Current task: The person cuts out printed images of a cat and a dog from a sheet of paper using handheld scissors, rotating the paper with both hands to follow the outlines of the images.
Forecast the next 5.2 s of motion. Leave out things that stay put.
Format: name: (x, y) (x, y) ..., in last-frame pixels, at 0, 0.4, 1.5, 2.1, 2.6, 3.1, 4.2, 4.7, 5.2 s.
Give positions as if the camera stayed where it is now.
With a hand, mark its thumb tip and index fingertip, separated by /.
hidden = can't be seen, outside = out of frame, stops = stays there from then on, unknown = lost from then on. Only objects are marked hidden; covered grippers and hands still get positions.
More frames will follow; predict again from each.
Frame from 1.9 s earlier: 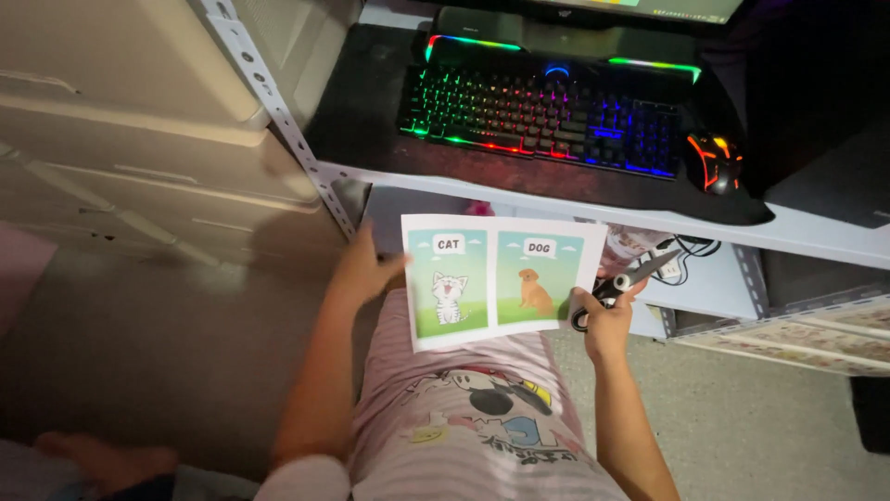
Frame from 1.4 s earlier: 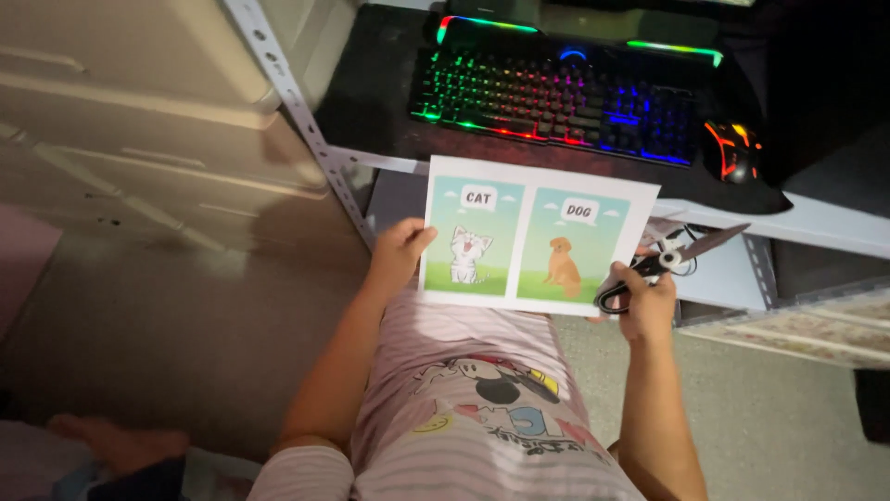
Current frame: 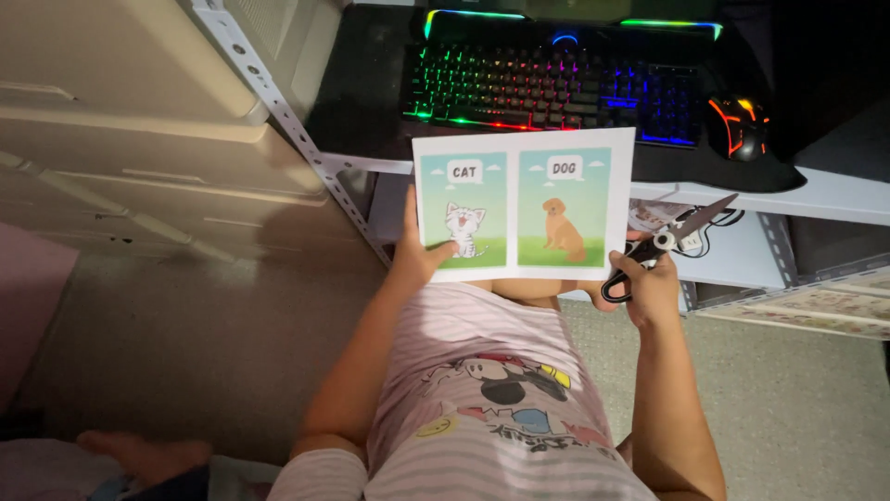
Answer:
paper sheet with cat and dog pictures: (519, 207) (500, 208) (487, 189) (483, 191) (481, 190) (480, 188) (481, 186) (481, 190) (492, 200)
black-handled scissors: (663, 242) (640, 278) (613, 320) (613, 318) (611, 318) (610, 321) (611, 322) stops
left hand: (459, 245)/(412, 186) (436, 245)/(434, 211) (396, 257)/(376, 224) (393, 262)/(369, 226) stops
right hand: (616, 250)/(631, 234) (640, 285)/(634, 267) (613, 376)/(583, 314) (610, 370)/(582, 322) (609, 365)/(582, 323) (603, 370)/(583, 323) (597, 367)/(583, 326) stops

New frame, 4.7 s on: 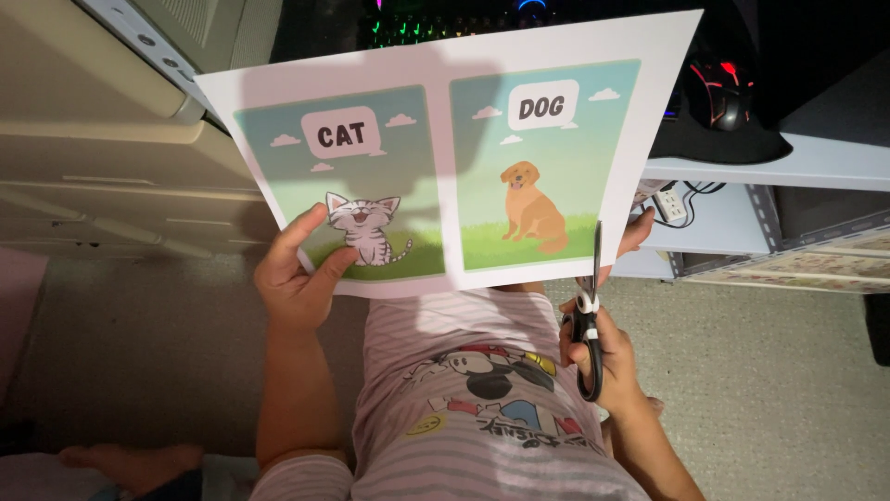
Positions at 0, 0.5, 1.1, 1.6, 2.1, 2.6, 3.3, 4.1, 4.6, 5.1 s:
paper sheet with cat and dog pictures: (445, 173) (457, 182) (462, 184) (470, 191) (474, 197) (476, 199) (479, 206) (485, 211) (485, 213) (490, 224)
black-handled scissors: (588, 303) (593, 307) (595, 312) (601, 310) (599, 323) (605, 312) (616, 303) (619, 300) stops
left hand: (354, 255)/(319, 213) (356, 260)/(323, 217) (359, 264)/(326, 219) (362, 266)/(330, 222) (364, 270)/(335, 227) (367, 275)/(339, 227) (371, 270)/(347, 220) (373, 274)/(352, 228) (375, 276)/(352, 229) (377, 282)/(359, 237)
right hand: (571, 351)/(561, 311) (570, 348)/(566, 307) (569, 342)/(569, 308) (570, 331)/(572, 305) (568, 330)/(570, 309) (572, 323)/(574, 314) (572, 334)/(571, 316) (577, 328)/(575, 314) (577, 326)/(577, 319) (576, 330)/(582, 317)

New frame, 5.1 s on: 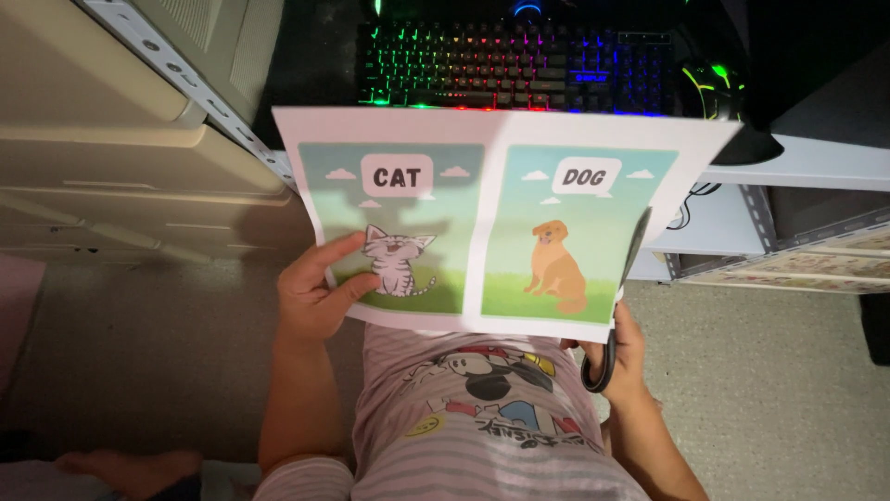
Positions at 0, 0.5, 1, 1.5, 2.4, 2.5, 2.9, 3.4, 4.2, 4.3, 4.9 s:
paper sheet with cat and dog pictures: (487, 224) (489, 229) (500, 236) (496, 228) (491, 229) (491, 229) (494, 237) (495, 243) (502, 247) (500, 248) (509, 238)
black-handled scissors: (619, 294) (625, 292) (642, 286) (632, 297) (625, 293) (624, 293) (632, 286) (639, 269) (657, 238) (655, 238) (647, 280)
left hand: (375, 283)/(358, 238) (377, 285)/(360, 243) (385, 288)/(371, 246) (380, 282)/(364, 239) (379, 284)/(364, 243) (379, 285)/(363, 243) (376, 289)/(364, 249) (379, 294)/(368, 259) (385, 302)/(380, 270) (384, 302)/(376, 269) (401, 269)/(386, 216)
right hand: (573, 329)/(579, 316) (588, 327)/(591, 299) (589, 342)/(598, 293) (592, 340)/(599, 292) (589, 330)/(595, 295) (589, 326)/(593, 298) (586, 338)/(594, 303) (583, 324)/(592, 298) (581, 316)/(599, 284) (581, 317)/(598, 286) (570, 328)/(597, 297)

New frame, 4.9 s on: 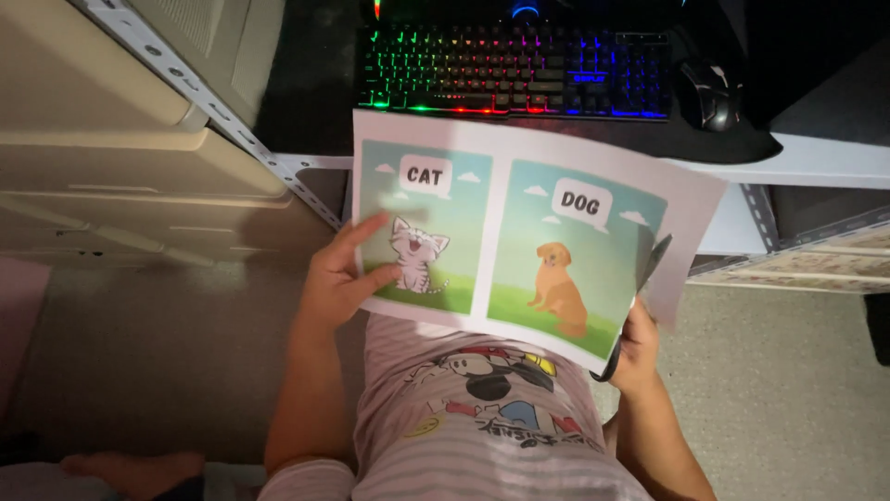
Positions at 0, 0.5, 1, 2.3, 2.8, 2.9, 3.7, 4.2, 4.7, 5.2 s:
paper sheet with cat and dog pictures: (508, 238) (514, 251) (493, 265) (493, 262) (493, 260) (491, 260) (569, 275) (590, 259) (431, 195) (355, 177)
black-handled scissors: (645, 278) (646, 276) (630, 289) (632, 285) (630, 284) (628, 284) (611, 314) (600, 332) (557, 309) (541, 313)
left hand: (400, 269)/(385, 216) (409, 249)/(410, 228) (373, 260)/(375, 254) (378, 262)/(381, 255) (378, 258)/(382, 251) (377, 257)/(381, 250) (475, 301)/(515, 300) (508, 316)/(472, 241) (405, 250)/(327, 199) (404, 232)/(334, 182)
right hand: (569, 327)/(596, 296) (571, 338)/(593, 310) (570, 339)/(597, 288) (580, 318)/(597, 282) (586, 314)/(595, 284) (589, 315)/(597, 288) (577, 302)/(593, 274) (571, 312)/(605, 275) (530, 344)/(536, 309) (548, 366)/(512, 318)

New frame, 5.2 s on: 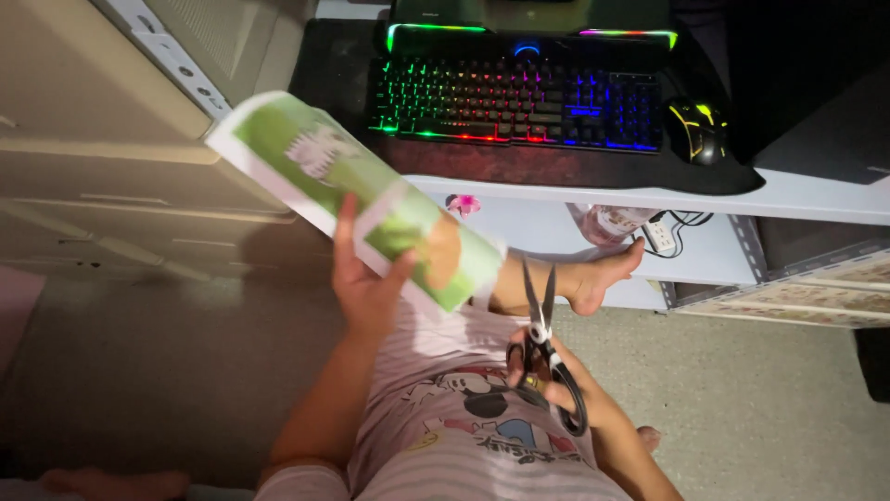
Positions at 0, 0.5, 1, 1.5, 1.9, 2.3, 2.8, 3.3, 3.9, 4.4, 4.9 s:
paper sheet with cat and dog pictures: (369, 199) (455, 211) (417, 196) (414, 170) (420, 190) (422, 198) (423, 200) (426, 201) (426, 200) (426, 202) (435, 209)
black-handled scissors: (541, 335) (558, 355) (523, 360) (540, 319) (559, 312) (569, 309) (570, 309) (573, 308) (573, 309) (572, 310) (583, 307)
left hand: (412, 252)/(348, 203) (414, 253)/(381, 207) (386, 235)/(382, 206) (393, 251)/(368, 230) (403, 271)/(374, 250) (408, 283)/(380, 261) (409, 284)/(382, 260) (411, 284)/(384, 260) (410, 285)/(384, 261) (412, 287)/(384, 261) (432, 303)/(394, 274)
right hand: (547, 387)/(512, 340) (556, 378)/(527, 342) (517, 390)/(509, 362) (539, 375)/(508, 305) (552, 372)/(532, 308) (560, 365)/(563, 279) (559, 365)/(562, 284) (560, 365)/(568, 281) (561, 364)/(565, 280) (559, 367)/(560, 283) (573, 357)/(575, 278)

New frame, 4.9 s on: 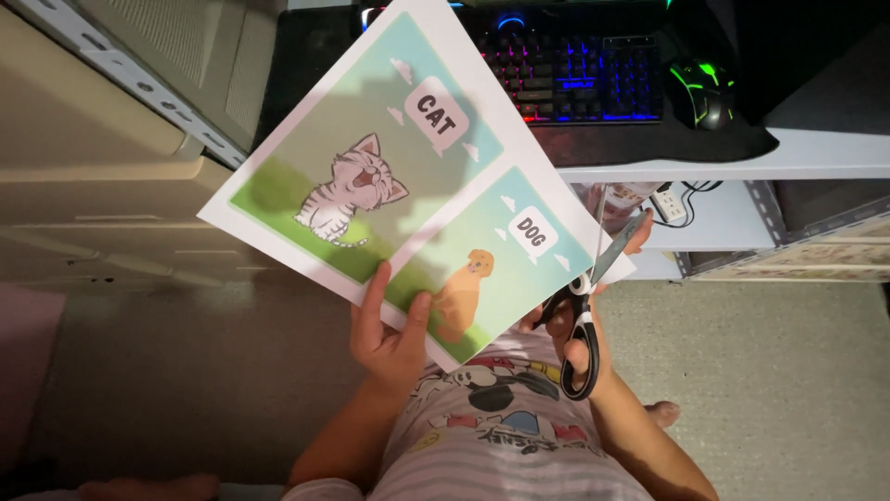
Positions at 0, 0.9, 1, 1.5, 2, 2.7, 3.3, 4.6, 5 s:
paper sheet with cat and dog pictures: (419, 199) (401, 189) (400, 189) (407, 191) (407, 193) (420, 201) (416, 199) (411, 170) (415, 165)
black-handled scissors: (581, 289) (566, 294) (566, 292) (573, 289) (573, 289) (580, 286) (580, 286) (556, 308) (550, 311)
left hand: (424, 298)/(382, 272) (410, 289)/(365, 262) (409, 288)/(364, 261) (414, 290)/(367, 264) (414, 292)/(370, 265) (431, 303)/(384, 274) (425, 302)/(379, 274) (392, 247)/(360, 205) (387, 235)/(359, 190)
right hand: (574, 343)/(572, 259) (565, 353)/(537, 281) (565, 348)/(538, 281) (567, 335)/(546, 276) (565, 336)/(551, 274) (578, 334)/(550, 291) (578, 331)/(553, 303) (561, 362)/(530, 311) (553, 365)/(526, 316)

